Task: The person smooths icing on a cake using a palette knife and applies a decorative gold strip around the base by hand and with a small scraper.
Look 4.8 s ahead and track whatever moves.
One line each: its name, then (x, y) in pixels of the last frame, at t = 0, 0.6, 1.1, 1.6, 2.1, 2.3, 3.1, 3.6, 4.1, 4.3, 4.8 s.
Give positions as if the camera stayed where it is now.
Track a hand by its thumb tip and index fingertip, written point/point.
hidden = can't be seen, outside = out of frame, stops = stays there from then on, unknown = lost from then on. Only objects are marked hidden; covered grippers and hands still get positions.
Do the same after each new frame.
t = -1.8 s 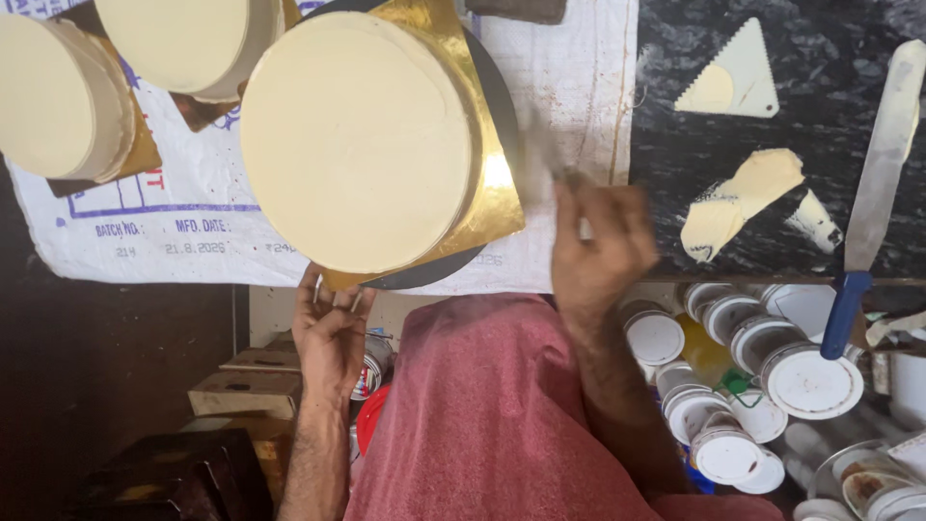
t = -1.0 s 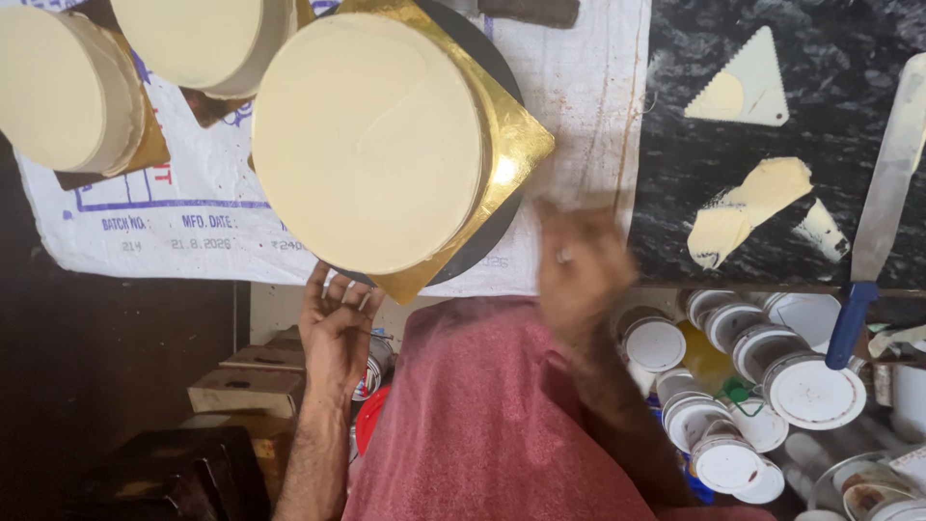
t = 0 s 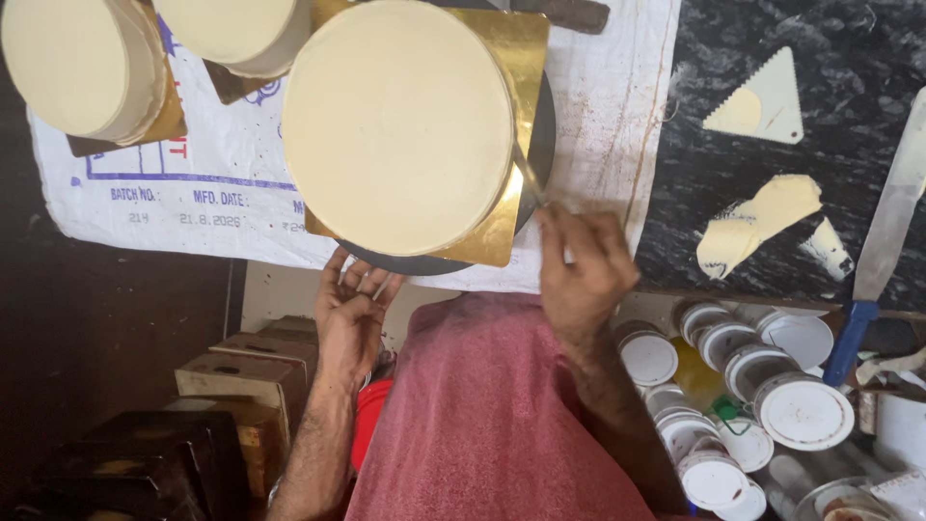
round cream cake with ridged sides on gold board: (401, 130) (399, 127) (405, 126) (403, 123) (405, 114) (413, 118) (426, 135) (482, 140) outside outside outside
black cake turntable: (420, 142) (422, 138) (426, 139) (427, 133) (421, 126) (424, 124) (447, 142) stops
small shiny rectangular scraper: (530, 177) (565, 164) (567, 182) (533, 177) (564, 171) (645, 168) (623, 175) stops
left hand: (372, 303)/(344, 242) (373, 304)/(345, 241) (374, 301)/(347, 240) (373, 299)/(345, 237) (374, 296)/(348, 232) (372, 298)/(346, 233) (399, 289)/(387, 244) (442, 293)/(434, 250) (418, 273)/(405, 238) (403, 281)/(390, 259) (423, 282)/(412, 257)
right hand: (560, 205)/(569, 203) (566, 204)/(576, 196) (571, 203)/(580, 201) (570, 206)/(575, 198) (581, 211)/(590, 218) (636, 207)/(650, 207) (586, 202)/(557, 217) (645, 230)/(619, 202) outside outside outside

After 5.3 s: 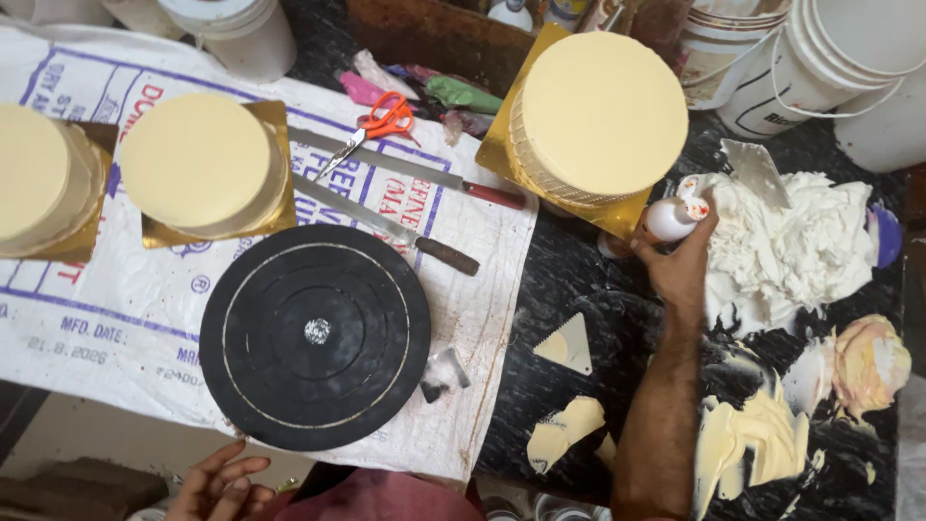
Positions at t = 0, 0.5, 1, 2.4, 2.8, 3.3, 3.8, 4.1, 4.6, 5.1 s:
round cream cake on gold board: (26, 181) (26, 181) (26, 181) (26, 181) outside (41, 288) (287, 291) (281, 289) (283, 273) (278, 262)
white triangular icing comb: (567, 346) (567, 346) (567, 346) (567, 346) (567, 346) (567, 346) (567, 346) (567, 346) (533, 311) (541, 307)
white and orange spray bottle: (666, 223) (612, 215) stops
left hand: (238, 478)/(237, 447) (206, 477)/(211, 440) (47, 379)/(39, 364) outside outside outside (175, 362)/(195, 361) (172, 365)/(196, 364) (159, 339)/(182, 339) (153, 326)/(165, 304)
right hand: (635, 236)/(711, 194) (609, 256)/(663, 238) unknown

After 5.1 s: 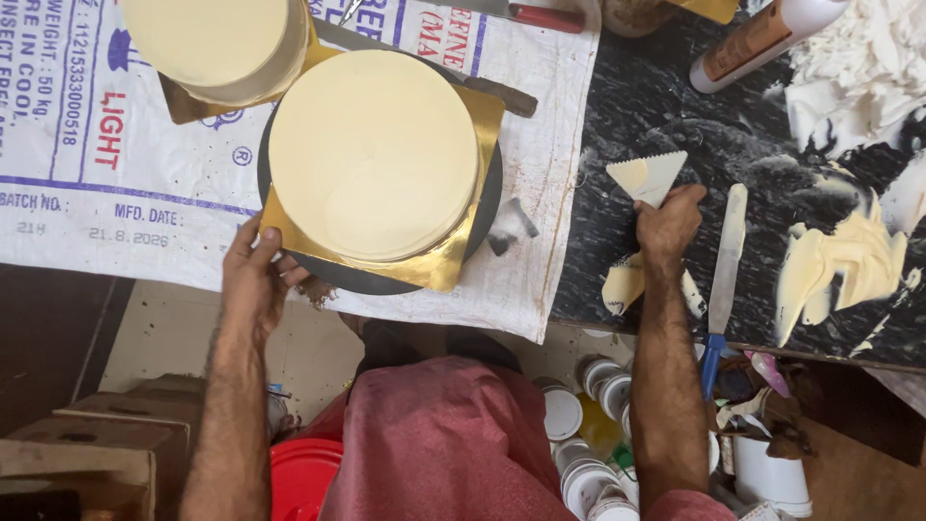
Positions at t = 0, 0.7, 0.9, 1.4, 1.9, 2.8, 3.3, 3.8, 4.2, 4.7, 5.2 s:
round cream cake on gold board: (375, 156) (359, 173) (354, 179) (349, 184) (355, 179) (355, 182) (387, 186) (364, 170) (359, 173) (358, 170) (350, 173)
black cake turntable: (380, 174) (377, 182) (380, 187) (380, 195) (377, 192) (375, 190) (400, 190) (375, 179) (366, 186) stops
white triangular icing comb: (648, 177) (474, 187) (464, 215) (466, 228) (462, 231) (459, 240) (782, 346) (824, 352) stops
blue-handled palette knife: (722, 289) (722, 289) (722, 289) (722, 289) (722, 289) (722, 289) (722, 289) (722, 289) (772, 296) (605, 311) (708, 295)
left hand: (274, 232)/(274, 213) (289, 302)/(280, 263) (324, 328)/(310, 278) (346, 341)/(317, 286) (367, 353)/(344, 292) (394, 365)/(375, 300) (332, 307)/(333, 267) (303, 254)/(321, 249) (291, 254)/(307, 244) (281, 254)/(296, 238) (268, 270)/(289, 253)
right hand: (640, 199)/(671, 192) (495, 227)/(502, 217) (475, 251)/(484, 238) (475, 269)/(485, 253) (476, 272)/(486, 258) (478, 277)/(488, 263) (772, 369)/(780, 374) (792, 350)/(813, 364) (738, 363)/(762, 341) (610, 387)/(624, 365) (650, 312)/(665, 291)

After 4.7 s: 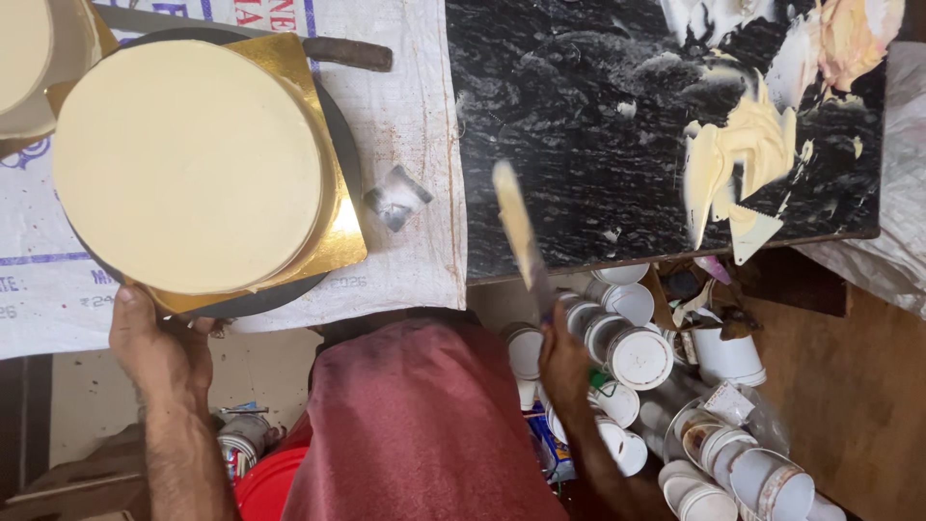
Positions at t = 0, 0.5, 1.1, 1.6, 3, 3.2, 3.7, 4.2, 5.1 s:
round cream cake on gold board: (191, 168) (180, 174) (199, 182) (216, 180) (225, 203) (222, 197) (207, 194) (209, 199) (200, 207)
black cake turntable: (214, 174) (214, 174) (214, 174) (214, 174) (233, 206) (228, 204) (230, 203) (219, 194) (221, 210)
small shiny rectangular scraper: (396, 198) (396, 198) (421, 197) hidden (386, 218) (382, 223) (373, 241) (374, 231) (376, 211)
blue-handled palette knife: (525, 249) (589, 216) stops
left hand: (119, 291)/(143, 265) (114, 311)/(143, 283) (131, 320)/(149, 292) (143, 319)/(167, 295) (292, 386)/(266, 323) (248, 379)/(198, 327) (230, 370)/(187, 321) (174, 367)/(142, 304) (232, 387)/(202, 346)
right hand: (549, 324)/(559, 297) (564, 241)/(573, 216) (401, 214)/(427, 189) (525, 227)/(518, 209) (362, 225)/(369, 219) (362, 225)/(368, 220) (357, 247)/(363, 239) (498, 245)/(499, 228) (372, 241)/(383, 245)

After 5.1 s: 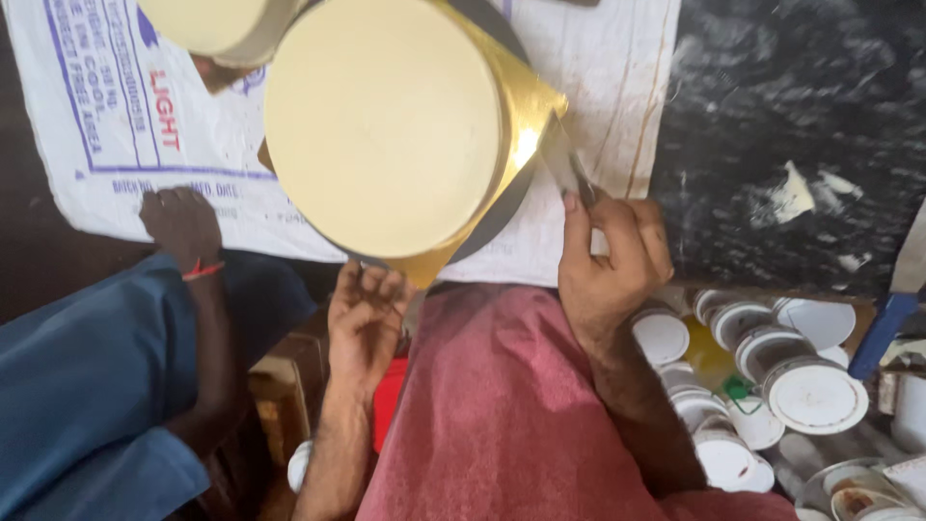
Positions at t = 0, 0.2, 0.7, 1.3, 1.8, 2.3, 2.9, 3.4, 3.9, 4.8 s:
round cream cake on gold board: (385, 123) (386, 132) (388, 133) (389, 148) (379, 141) (375, 125) (369, 120) (371, 119) (373, 129) (375, 135)
black cake turntable: (405, 133) (410, 126) (430, 122) (433, 137) (424, 136) (421, 124) (417, 117) (414, 120) (420, 129) (421, 133)
small shiny rectangular scraper: (566, 159) (562, 168) (584, 149) (542, 196) (582, 198) (590, 178) (570, 153) (577, 163) (520, 182) (548, 192)
left hand: (385, 313)/(366, 267) (392, 308)/(371, 261) (398, 306)/(383, 254) (395, 307)/(383, 258) (391, 314)/(374, 261) (384, 315)/(361, 270) (383, 308)/(362, 260) (382, 310)/(363, 251) (380, 310)/(361, 255) (378, 311)/(352, 252)
right hand: (562, 208)/(575, 218) (563, 208)/(574, 201) (571, 202)/(583, 200) (565, 207)/(575, 197) (564, 209)/(572, 203) (569, 201)/(580, 186) (563, 205)/(570, 203) (569, 195)/(581, 182) (564, 207)/(566, 212) (553, 201)/(561, 213)

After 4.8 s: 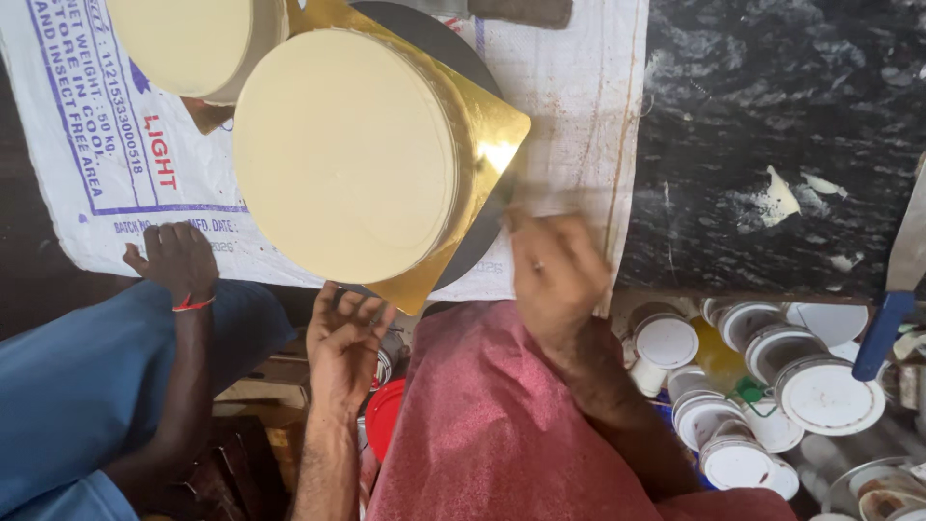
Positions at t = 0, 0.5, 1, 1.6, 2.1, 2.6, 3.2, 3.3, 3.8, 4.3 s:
small shiny rectangular scraper: (512, 200) (477, 186) (512, 195) (489, 187) (495, 184) (513, 152) (520, 200) (533, 191) (490, 195) (522, 214)
right hand: (518, 208)/(527, 219) (510, 210)/(519, 207) (518, 208)/(523, 197) (526, 213)/(528, 217) (513, 208)/(519, 195) (516, 208)/(522, 219) (519, 209)/(529, 200) (531, 204)/(540, 191) (531, 217)/(533, 223) (514, 228)/(519, 219)

